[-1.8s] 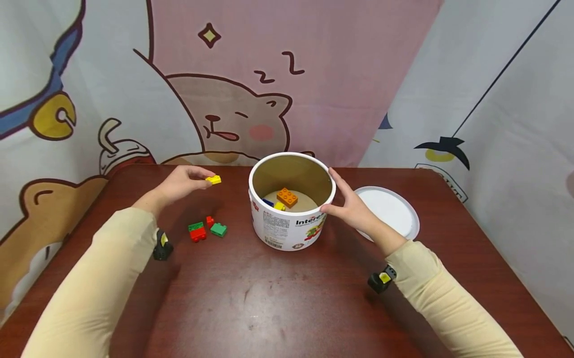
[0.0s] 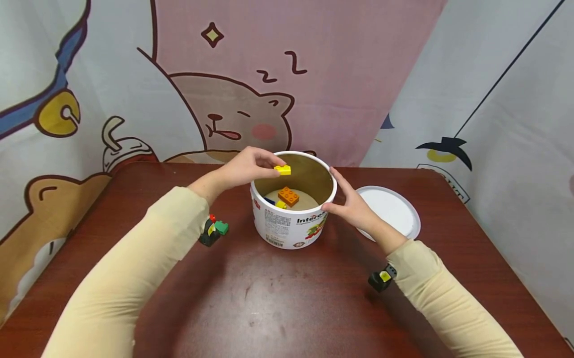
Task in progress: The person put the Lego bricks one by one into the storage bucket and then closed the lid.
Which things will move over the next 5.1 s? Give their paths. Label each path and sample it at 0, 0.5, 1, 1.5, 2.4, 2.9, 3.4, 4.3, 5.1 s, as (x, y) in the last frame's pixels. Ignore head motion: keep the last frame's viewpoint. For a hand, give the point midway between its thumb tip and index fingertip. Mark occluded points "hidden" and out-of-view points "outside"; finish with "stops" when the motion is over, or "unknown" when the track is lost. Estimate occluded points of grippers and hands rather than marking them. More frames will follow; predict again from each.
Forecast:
small red Lego brick: (213, 218) (213, 218) (213, 218) (213, 218) (210, 208) (213, 185) (227, 170) (270, 168) hidden
left hand: (288, 171) (274, 166) (233, 183) (218, 208) (215, 205) (218, 182) (232, 165) (277, 164) (282, 165)

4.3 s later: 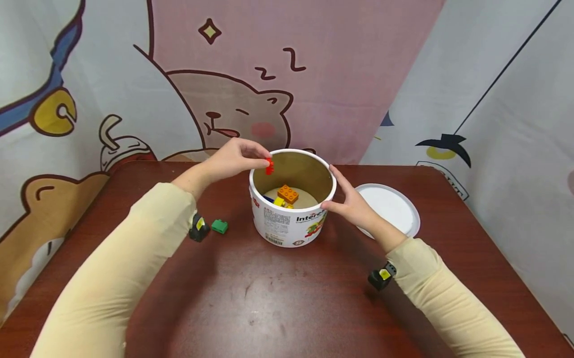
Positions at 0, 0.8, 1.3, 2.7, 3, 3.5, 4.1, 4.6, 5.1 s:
square green Lego brick: (220, 227) (220, 227) (220, 227) (219, 226) (221, 224) (217, 211) (214, 190) (220, 175) (243, 166)
left hand: (276, 162) (282, 163) (243, 173) (225, 226) (226, 225) (222, 210) (220, 190) (227, 174) (249, 164)

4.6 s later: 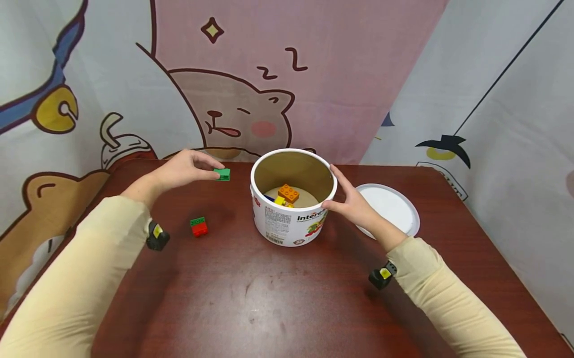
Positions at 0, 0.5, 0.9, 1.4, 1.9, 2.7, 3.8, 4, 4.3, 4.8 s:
square green Lego brick: (222, 174) (245, 165) (266, 166) (282, 182) hidden hidden hidden hidden hidden hidden
narrow green Lego brick: (197, 221) (197, 221) (197, 221) (197, 221) (197, 221) (197, 221) (198, 221) (198, 221) (198, 220) (200, 206)
left hand: (228, 173) (250, 163) (271, 164) (289, 169) (259, 167) (202, 207) (202, 224) (203, 225) (202, 224) (203, 208)

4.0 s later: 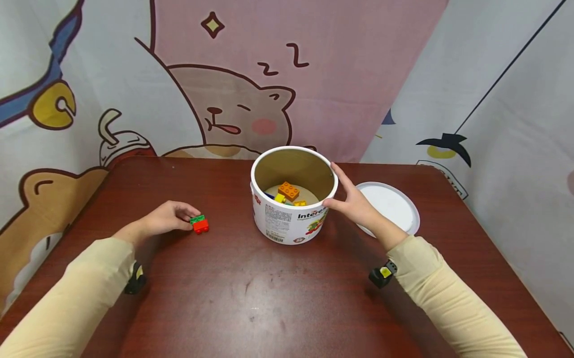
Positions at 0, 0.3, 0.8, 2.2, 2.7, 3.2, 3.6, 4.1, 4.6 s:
narrow green Lego brick: (197, 219) (198, 217) (200, 204) (250, 156) (277, 163) hidden hidden hidden hidden
left hand: (202, 223) (202, 222) (203, 206) (253, 157) (280, 163) (281, 164) (244, 164) (207, 198) (203, 218)

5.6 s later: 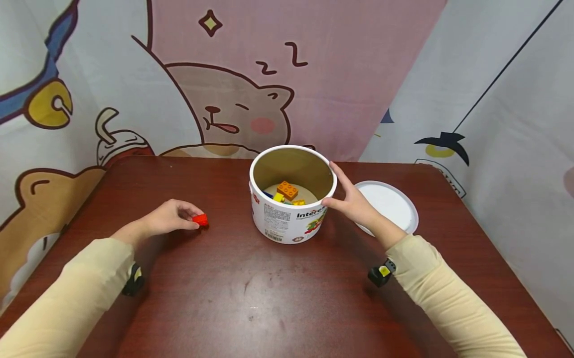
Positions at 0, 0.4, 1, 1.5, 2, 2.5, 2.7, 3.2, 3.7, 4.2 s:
larger red Lego brick: (200, 220) (201, 202) (209, 182) (227, 162) (257, 155) (276, 160) (280, 165) hidden hidden hidden
left hand: (206, 223) (207, 204) (216, 182) (234, 162) (264, 156) (281, 160) (285, 163) (287, 159) (328, 153) (389, 173)

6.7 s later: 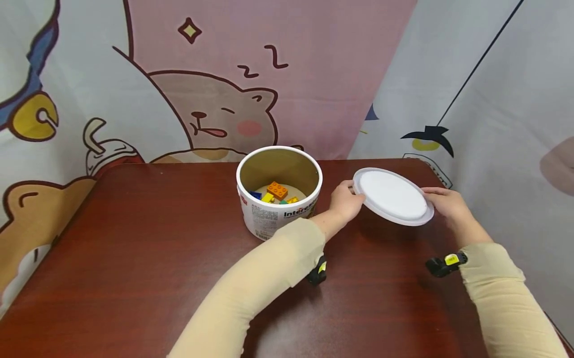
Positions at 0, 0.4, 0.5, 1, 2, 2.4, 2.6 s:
white round bucket lid: (393, 196) (397, 190) (397, 188) (389, 174) (330, 148) (309, 141) (299, 130)
left hand: (364, 188) (367, 186) (366, 185) (354, 172) (288, 144) (268, 139) (259, 131)
right hand: (428, 191) (431, 182) (431, 177) (425, 155) (384, 138) (362, 135) (353, 137)

